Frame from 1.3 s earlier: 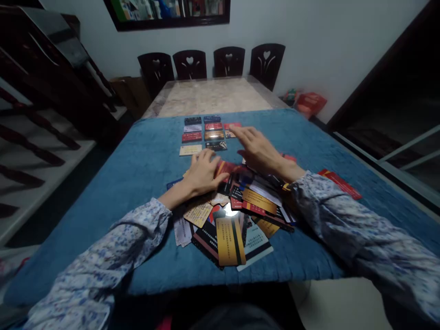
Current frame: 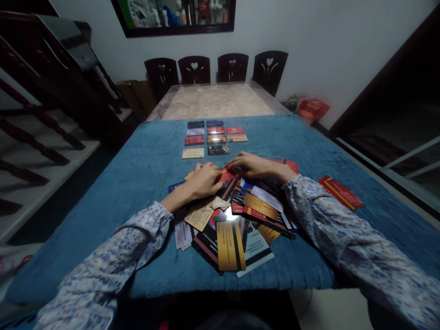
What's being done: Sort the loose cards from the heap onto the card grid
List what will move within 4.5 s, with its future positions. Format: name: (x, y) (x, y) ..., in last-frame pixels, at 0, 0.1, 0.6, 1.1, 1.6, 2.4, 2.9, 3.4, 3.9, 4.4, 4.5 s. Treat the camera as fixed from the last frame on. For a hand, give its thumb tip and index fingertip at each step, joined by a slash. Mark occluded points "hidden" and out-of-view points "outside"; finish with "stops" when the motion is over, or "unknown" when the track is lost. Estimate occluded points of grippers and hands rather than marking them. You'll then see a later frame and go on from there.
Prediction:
red card with white lettering: (226, 175) (226, 175) (225, 173) (223, 170) (221, 166) (221, 166) (221, 160) (224, 159) (216, 163) stops
right hand: (235, 175)/(224, 175) (234, 174)/(225, 175) (233, 176)/(226, 174) (231, 166)/(226, 168) (232, 163)/(225, 165) (231, 166)/(228, 167) (230, 155)/(227, 155) (224, 156)/(217, 154) (217, 164)/(215, 161) (233, 163)/(225, 158) (233, 164)/(224, 158)

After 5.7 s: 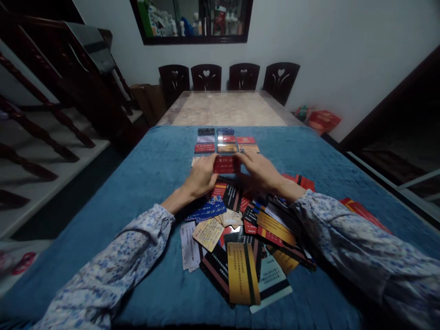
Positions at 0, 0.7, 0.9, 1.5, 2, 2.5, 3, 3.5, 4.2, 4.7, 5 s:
red card with white lettering: (225, 164) (207, 142) (205, 143) (205, 147) stops
black card with stripe: (234, 196) (234, 196) (234, 196) (234, 196) (234, 196) (234, 196) (234, 196) (234, 196) (234, 196) (234, 190) (236, 186)
left hand: (215, 173)/(220, 157) (199, 151)/(201, 144) (198, 151)/(199, 145) (197, 154)/(200, 150) (197, 154)/(198, 153) (194, 154)/(198, 153) (194, 154)/(197, 152) (196, 153)/(199, 149) (222, 185)/(225, 188) (232, 198)/(230, 198) (235, 196)/(229, 192)
right hand: (238, 171)/(231, 157) (216, 150)/(216, 145) (214, 151)/(213, 146) (214, 152)/(213, 149) (214, 152)/(212, 151) (215, 152)/(211, 151) (214, 152)/(210, 150) (222, 150)/(216, 149) (238, 188)/(230, 191) (242, 191)/(234, 191) (243, 190)/(235, 186)

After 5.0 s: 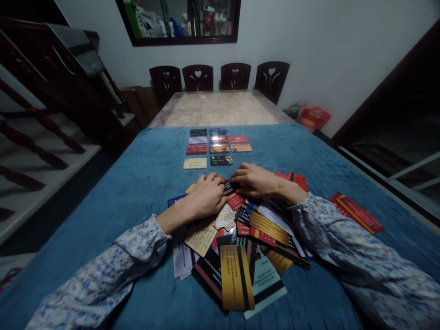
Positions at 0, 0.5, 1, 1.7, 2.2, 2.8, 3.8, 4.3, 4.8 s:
black card with stripe: (229, 187) (229, 185) (229, 184) (225, 174) (225, 174) (225, 171) (222, 163) (210, 144) (200, 130)
left hand: (228, 198)/(223, 194) (224, 195)/(222, 191) (222, 190)/(219, 193) (212, 176)/(218, 180) (213, 177)/(223, 170) (210, 177)/(220, 168) (211, 172)/(216, 156) (200, 153)/(205, 139) (192, 139)/(197, 130)
right hand: (236, 191)/(228, 187) (241, 188)/(229, 185) (239, 187)/(229, 184) (238, 174)/(230, 173) (238, 174)/(228, 170) (236, 178)/(227, 165) (231, 169)/(225, 156) (218, 152)/(212, 140) (210, 137)/(208, 129)

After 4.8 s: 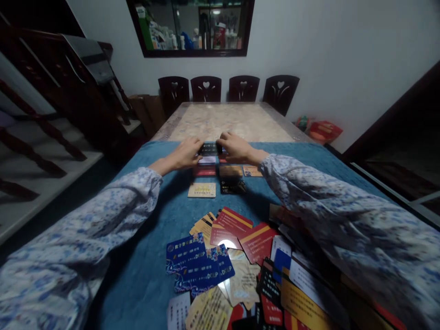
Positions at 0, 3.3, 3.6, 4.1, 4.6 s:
bright red card with black stripe: (332, 226) (332, 226) (332, 226) (332, 226) (345, 226)
left hand: (200, 157)/(206, 147) (223, 163)/(230, 156) (251, 186)/(266, 178) (312, 232)/(321, 230) (318, 233)/(331, 237)

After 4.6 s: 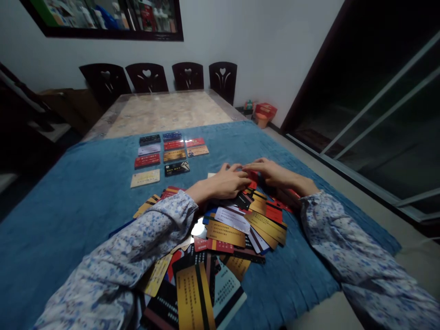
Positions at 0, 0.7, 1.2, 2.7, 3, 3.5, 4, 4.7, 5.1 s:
bright red card with black stripe: (252, 176) (243, 175) (240, 174) (237, 165) (233, 159) (221, 162) (215, 165) (217, 163) (216, 160)
left hand: (242, 188)/(252, 188) (237, 185)/(233, 183) (234, 184)/(229, 188) (224, 171)/(231, 171) (223, 163)/(230, 156) (212, 161)/(220, 153) (204, 164)/(211, 161) stops
right hand: (265, 179)/(241, 172) (256, 178)/(241, 175) (252, 178)/(241, 177) (248, 164)/(244, 164) (240, 156)/(234, 156) (221, 162)/(217, 154) (225, 164)/(220, 161) (225, 169)/(219, 158) (223, 167)/(220, 154)

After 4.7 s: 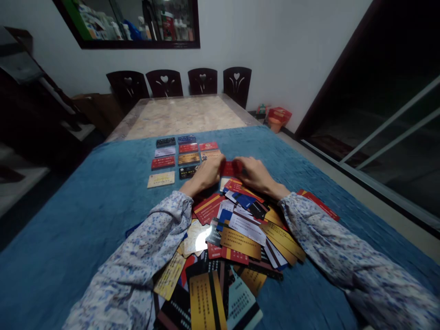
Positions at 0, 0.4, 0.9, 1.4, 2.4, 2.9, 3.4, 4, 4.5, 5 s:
bright red card with black stripe: (231, 168) (230, 165) (222, 159) (197, 142) (187, 146) stops
left hand: (217, 170)/(225, 165) (217, 169)/(225, 162) (211, 168)/(217, 158) (191, 152)/(193, 145) (182, 155)/(181, 152) unknown
right hand: (238, 174)/(232, 162) (237, 172)/(234, 158) (231, 167)/(227, 154) (209, 150)/(207, 143) (198, 152)/(197, 150) (198, 152)/(196, 151) (198, 150)/(196, 147) (221, 151)/(216, 148) (234, 170)/(229, 169) (235, 182)/(229, 182)

